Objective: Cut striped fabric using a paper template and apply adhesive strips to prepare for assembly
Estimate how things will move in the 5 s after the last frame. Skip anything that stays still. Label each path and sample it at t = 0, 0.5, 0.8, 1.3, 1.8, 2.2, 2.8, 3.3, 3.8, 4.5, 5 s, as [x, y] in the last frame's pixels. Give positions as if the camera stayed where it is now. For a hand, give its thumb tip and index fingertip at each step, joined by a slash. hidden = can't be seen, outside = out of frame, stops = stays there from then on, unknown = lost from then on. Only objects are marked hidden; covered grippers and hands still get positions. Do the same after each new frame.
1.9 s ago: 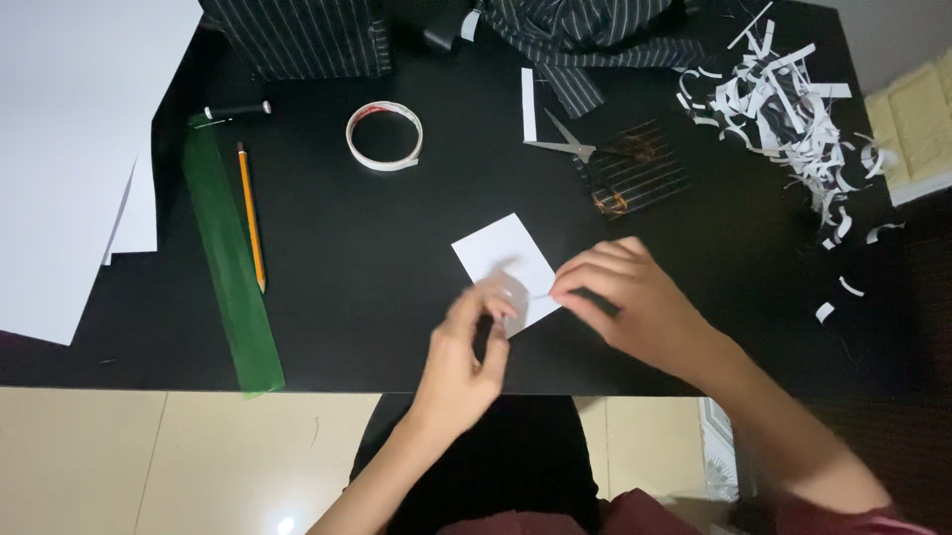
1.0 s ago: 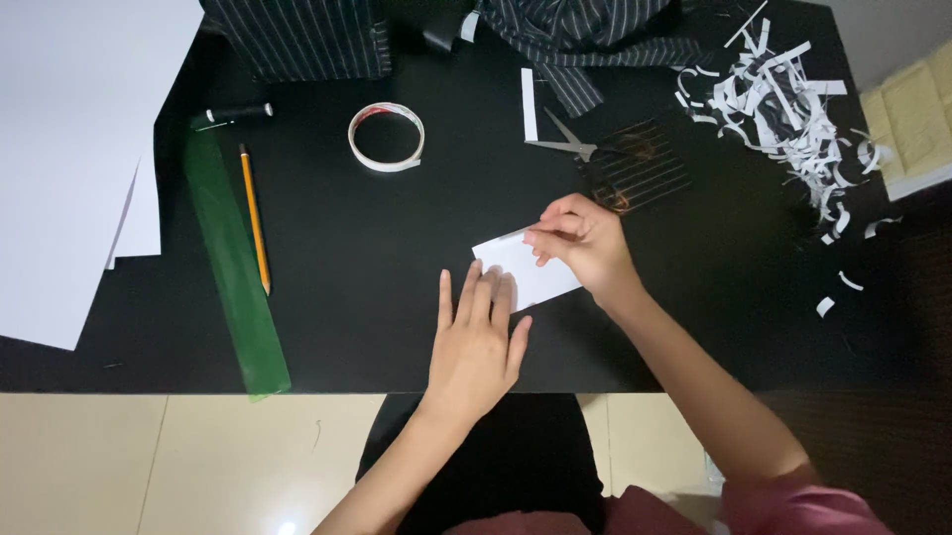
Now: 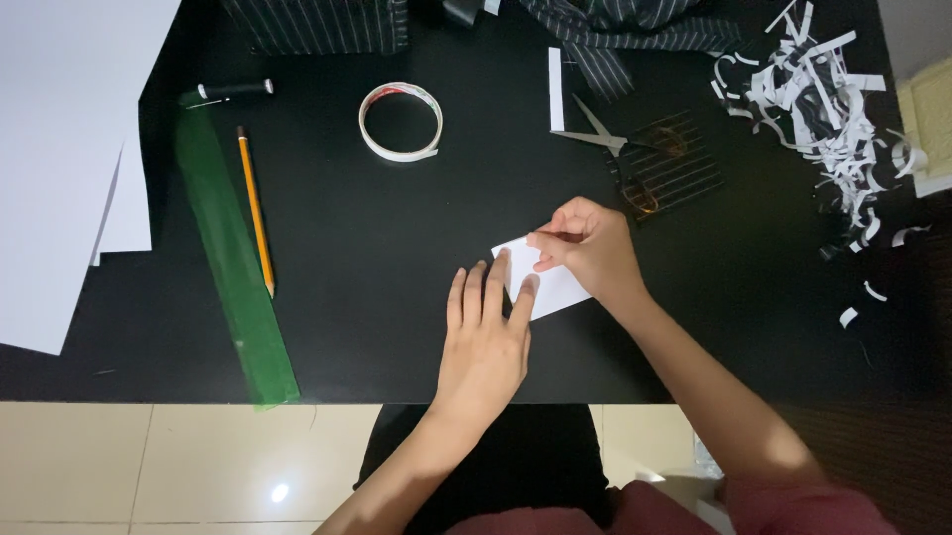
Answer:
roll of white double-sided tape: [400, 122] [400, 122] [400, 122] [400, 122] [400, 122] [400, 122] [400, 122] [496, 100] [499, 116] [558, 152] [535, 155]
scissors with orange and black handles: [622, 146] [622, 146] [622, 146] [622, 146] [622, 146] [622, 146] [622, 146] [635, 150] [644, 151] [642, 155] [642, 204]
left hand: [523, 318]/[530, 282] [524, 320]/[529, 283] [525, 323]/[529, 281] [523, 322]/[529, 284] [522, 323]/[528, 286] [523, 327]/[531, 283] [404, 198]/[410, 140] [490, 109]/[492, 86] [500, 129]/[495, 76] [576, 187]/[580, 141] [569, 171]/[570, 144]
right hand: [535, 241]/[554, 235] [533, 241]/[551, 234] [533, 241]/[547, 229] [527, 241]/[538, 227] [526, 239]/[551, 214] [542, 234]/[550, 214] [634, 154]/[607, 156] [642, 183]/[675, 153] [650, 184]/[672, 158] [587, 170]/[596, 137] [589, 173]/[599, 168]

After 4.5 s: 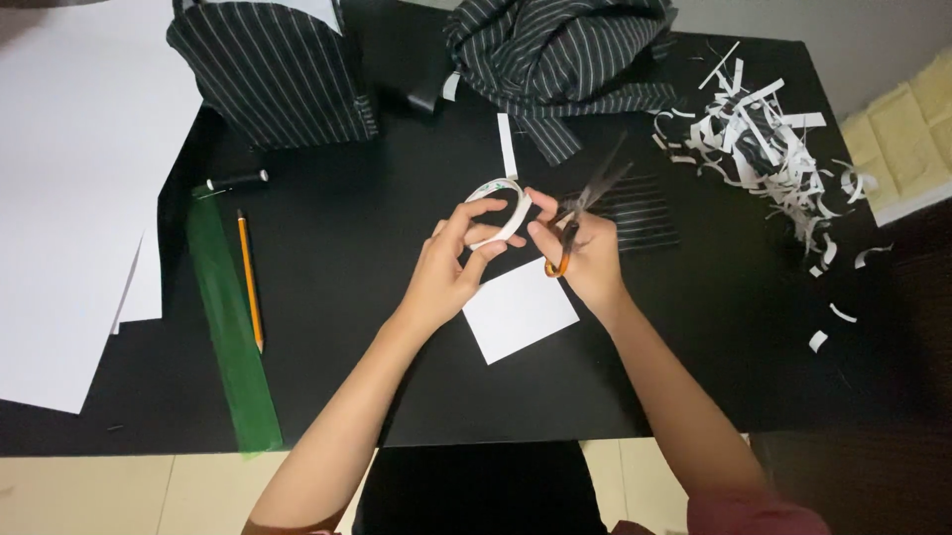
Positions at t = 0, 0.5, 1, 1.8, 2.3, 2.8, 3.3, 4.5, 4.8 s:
roll of white double-sided tape: [497, 214] [473, 219] [464, 214] [441, 216] [449, 221] [445, 219] [403, 190] [390, 190] [390, 190]
scissors with orange and black handles: [577, 210] [579, 252] [580, 234] [524, 245] [510, 256] [507, 246] [539, 219] [516, 241] [508, 256]
white adhesive strip: hidden hidden hidden hidden [497, 197] [483, 198] [520, 169] [407, 181] [453, 198]
left hand: [506, 243]/[504, 205] [500, 230]/[497, 208] [485, 223]/[482, 220] [454, 201]/[455, 199] [469, 211]/[469, 204] [466, 213]/[459, 193] [435, 203]/[432, 199] [414, 188]/[408, 180] [455, 212]/[446, 194]
right hand: [526, 226]/[531, 199] [525, 229]/[531, 225] [531, 235]/[537, 220] [501, 269]/[519, 269] [490, 281]/[520, 288] [489, 283]/[528, 278] [509, 252]/[563, 249] [500, 266]/[522, 253] [486, 286]/[495, 289]

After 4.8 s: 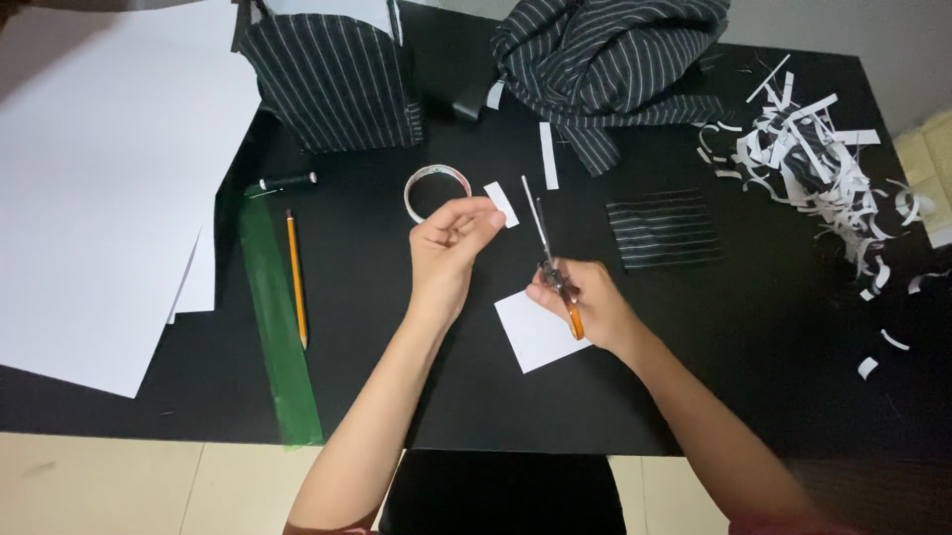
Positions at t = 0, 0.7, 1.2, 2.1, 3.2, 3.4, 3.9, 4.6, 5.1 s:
scissors with orange and black handles: [549, 263] [540, 268] [538, 269] [537, 265] [537, 265] [537, 265] [582, 223] [627, 205] [619, 196]
white adhesive strip: [501, 205] [515, 208] [513, 208] [510, 208] [503, 212] [504, 213] [493, 220] [480, 220] [440, 177]
narrow white adhesive strip: hidden hidden hidden hidden [520, 216] [521, 216] [526, 179] [580, 165] [555, 153]
thin white tape sliver: hidden hidden hidden hidden hidden hidden hidden [506, 214] [495, 190]
left hand: [503, 218]/[495, 201] [515, 224]/[486, 175] [514, 222]/[485, 179] [513, 222]/[486, 180] [506, 229]/[488, 171] [506, 231]/[490, 171] [492, 222]/[475, 167] [469, 216]/[486, 177] [486, 207]/[475, 184]
right hand: [527, 293]/[535, 296] [520, 291]/[539, 307] [518, 287]/[539, 311] [518, 295]/[550, 320] [516, 293]/[554, 308] [515, 295]/[554, 311] [554, 259]/[596, 268] [624, 237]/[661, 212] [615, 234]/[659, 192]

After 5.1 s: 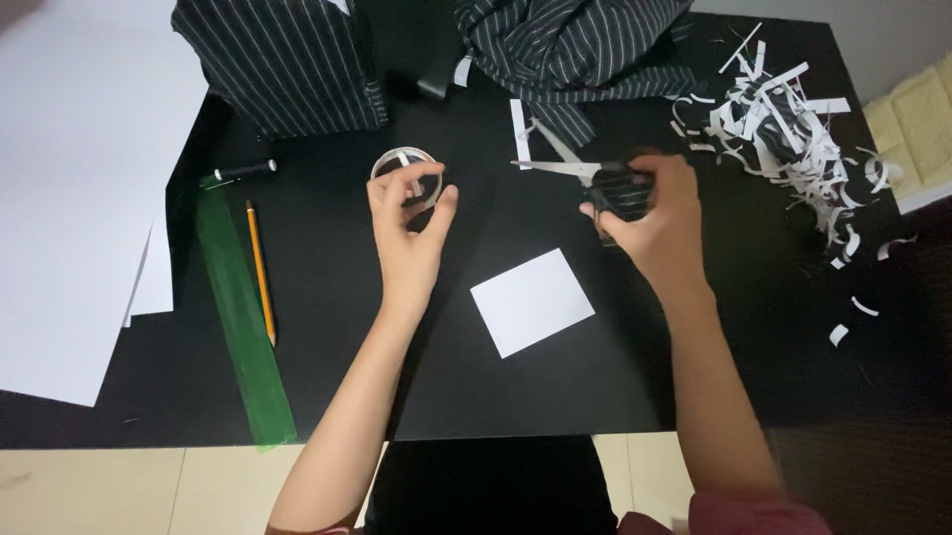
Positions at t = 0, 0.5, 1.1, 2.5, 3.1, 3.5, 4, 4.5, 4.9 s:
scissors with orange and black handles: [593, 175] [561, 209] [563, 208] [608, 180] stops
white adhesive strip: [405, 160] [443, 159] [450, 158] [476, 176] [418, 222] [422, 229] [418, 231] [411, 231] [389, 227]
narrow white adhesive strip: [527, 132] [485, 180] [487, 184] [507, 236] [471, 307] [464, 315] stops
thin white tape sliver: [463, 173] [449, 147] [455, 146] hidden hidden hidden hidden hidden hidden
left hand: [455, 191]/[442, 167] [477, 201]/[476, 183] [481, 206]/[480, 195] [475, 210]/[504, 224] [439, 311]/[464, 289] [438, 325]/[464, 306] [441, 324]/[469, 309] [439, 325]/[470, 308] [409, 297]/[421, 263]
right hand: [591, 215]/[634, 170] [566, 228]/[597, 183] [577, 221]/[600, 180] [524, 231]/[521, 232] [499, 316]/[484, 313] [494, 321]/[476, 317] [492, 333]/[479, 320] [490, 352]/[481, 323] [489, 352]/[481, 331]

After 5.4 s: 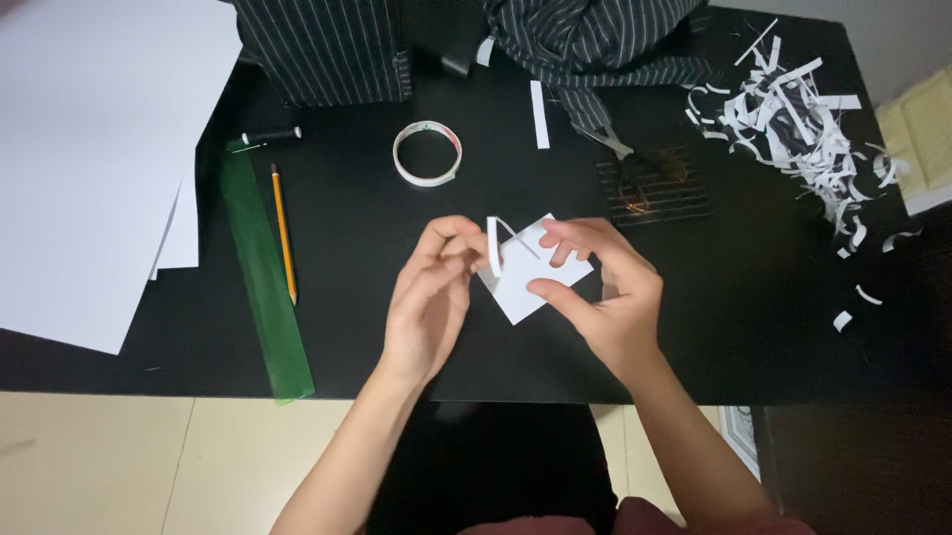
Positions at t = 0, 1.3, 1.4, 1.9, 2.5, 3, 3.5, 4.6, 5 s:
roll of white double-sided tape: [427, 153] [427, 153] [427, 153] [427, 153] [427, 153] [427, 153] [427, 153] [427, 153] [445, 119]
white adhesive strip: [494, 247] [528, 327] [541, 318] [514, 240] [516, 236] [517, 233] [516, 234] hidden hidden
thin white tape sliver: [519, 239] [689, 262] stops
left hand: [457, 261]/[477, 227] [501, 316]/[504, 271] [473, 300]/[475, 262] [519, 298]/[515, 267] [519, 297]/[513, 267] [518, 294]/[516, 263] [516, 309]/[516, 266] [479, 253]/[494, 223] [443, 150]/[440, 150]
right hand: [532, 272]/[546, 231] [542, 337]/[544, 328] [556, 327]/[558, 321] [538, 232]/[536, 237] [534, 226]/[533, 231] [535, 226]/[534, 231] [533, 231]/[533, 231] [558, 216]/[550, 217] [612, 119]/[601, 129]

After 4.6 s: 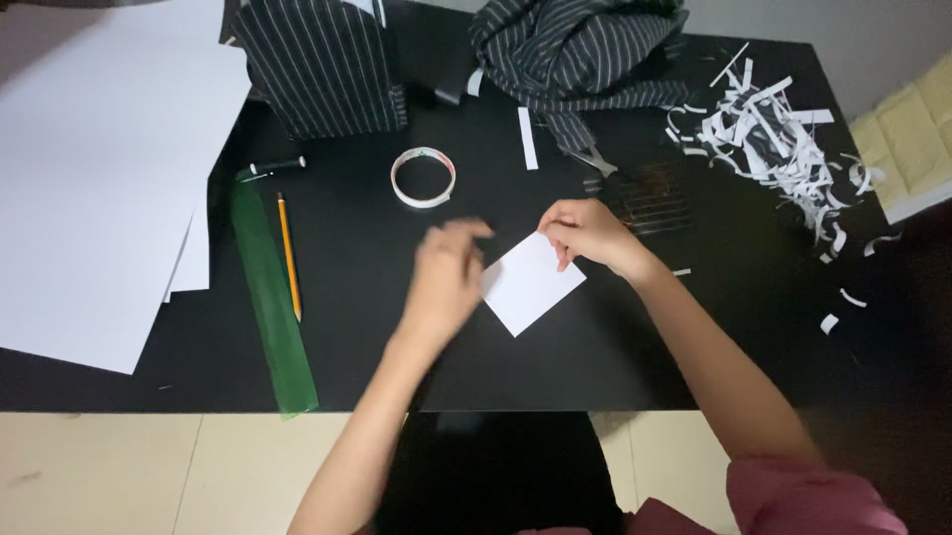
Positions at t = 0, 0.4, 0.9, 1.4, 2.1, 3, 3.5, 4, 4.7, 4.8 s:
roll of white double-sided tape: [422, 177] [437, 145] [447, 162] [463, 156] [496, 184] [453, 177] [462, 185] [437, 169] [408, 172] [408, 172]
scissors with orange and black handles: [613, 174] [614, 174] [615, 175] [667, 139] [577, 178] [528, 215] [518, 221] [537, 182] [511, 211] [510, 213]
short piece of white tape: hidden hidden hidden hidden hidden [486, 142] [495, 160] [522, 135] [474, 185] [472, 186]
left hand: [474, 266]/[487, 237] [438, 173]/[434, 172] [443, 169]/[449, 171] [465, 171]/[469, 167] [512, 209]/[520, 190] [462, 169]/[470, 164] [477, 178]/[484, 178] [459, 176]/[460, 167] [472, 196]/[470, 184] [471, 200]/[468, 189]
right hand: [547, 229]/[540, 230] [591, 138]/[583, 148] [624, 201]/[646, 183] [635, 173]/[643, 172] [534, 188]/[540, 176] [505, 233]/[529, 237] [501, 244]/[535, 254] [512, 215]/[566, 205] [533, 223]/[537, 182] [535, 225]/[535, 185]

